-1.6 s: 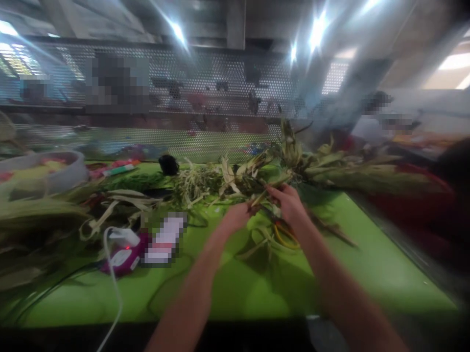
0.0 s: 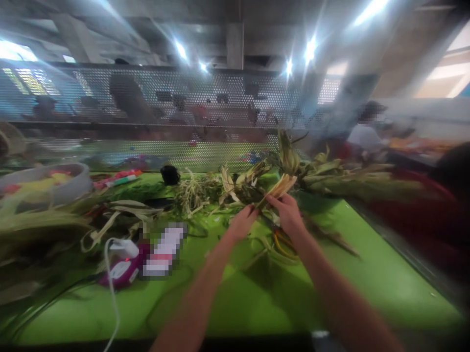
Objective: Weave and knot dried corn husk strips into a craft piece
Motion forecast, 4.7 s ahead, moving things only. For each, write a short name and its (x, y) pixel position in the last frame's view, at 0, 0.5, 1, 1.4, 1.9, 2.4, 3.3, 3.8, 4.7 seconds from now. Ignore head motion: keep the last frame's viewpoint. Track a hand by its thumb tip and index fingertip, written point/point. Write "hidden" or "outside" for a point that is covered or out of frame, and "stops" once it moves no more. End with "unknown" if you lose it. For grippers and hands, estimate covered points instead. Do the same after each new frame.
bundle of pale dried corn husk strips: (273, 194) (268, 194) (259, 195) (255, 193) (255, 195) (265, 198) (192, 176) (190, 174) (234, 190)
left hand: (257, 211)/(260, 216) (253, 214)/(254, 224) (250, 216)/(251, 225) (248, 213)/(248, 222) (250, 215)/(253, 222) (254, 218)/(255, 225) (204, 192)/(207, 199) (201, 192)/(204, 199) (234, 207)/(235, 213)
right hand: (266, 196)/(267, 197) (264, 197)/(264, 196) (260, 200)/(262, 203) (263, 200)/(265, 198) (253, 206)/(257, 207) (253, 209)/(255, 210) (265, 260)/(255, 248) (243, 216)/(243, 208) (273, 201)/(277, 192)

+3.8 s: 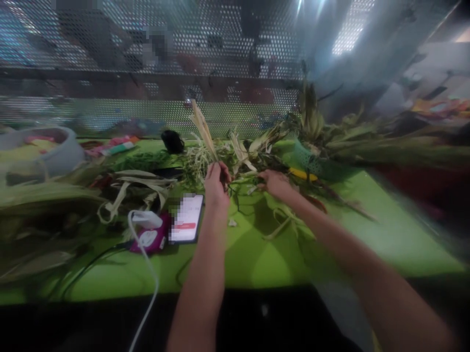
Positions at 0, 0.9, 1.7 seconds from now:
bundle of pale dried corn husk strips: (206, 138) (255, 158) (234, 151)
left hand: (221, 160)/(223, 168) (256, 176)/(256, 182) (240, 171)/(241, 174)
right hand: (260, 185)/(258, 178) (299, 170)/(303, 161) (292, 185)/(288, 175)

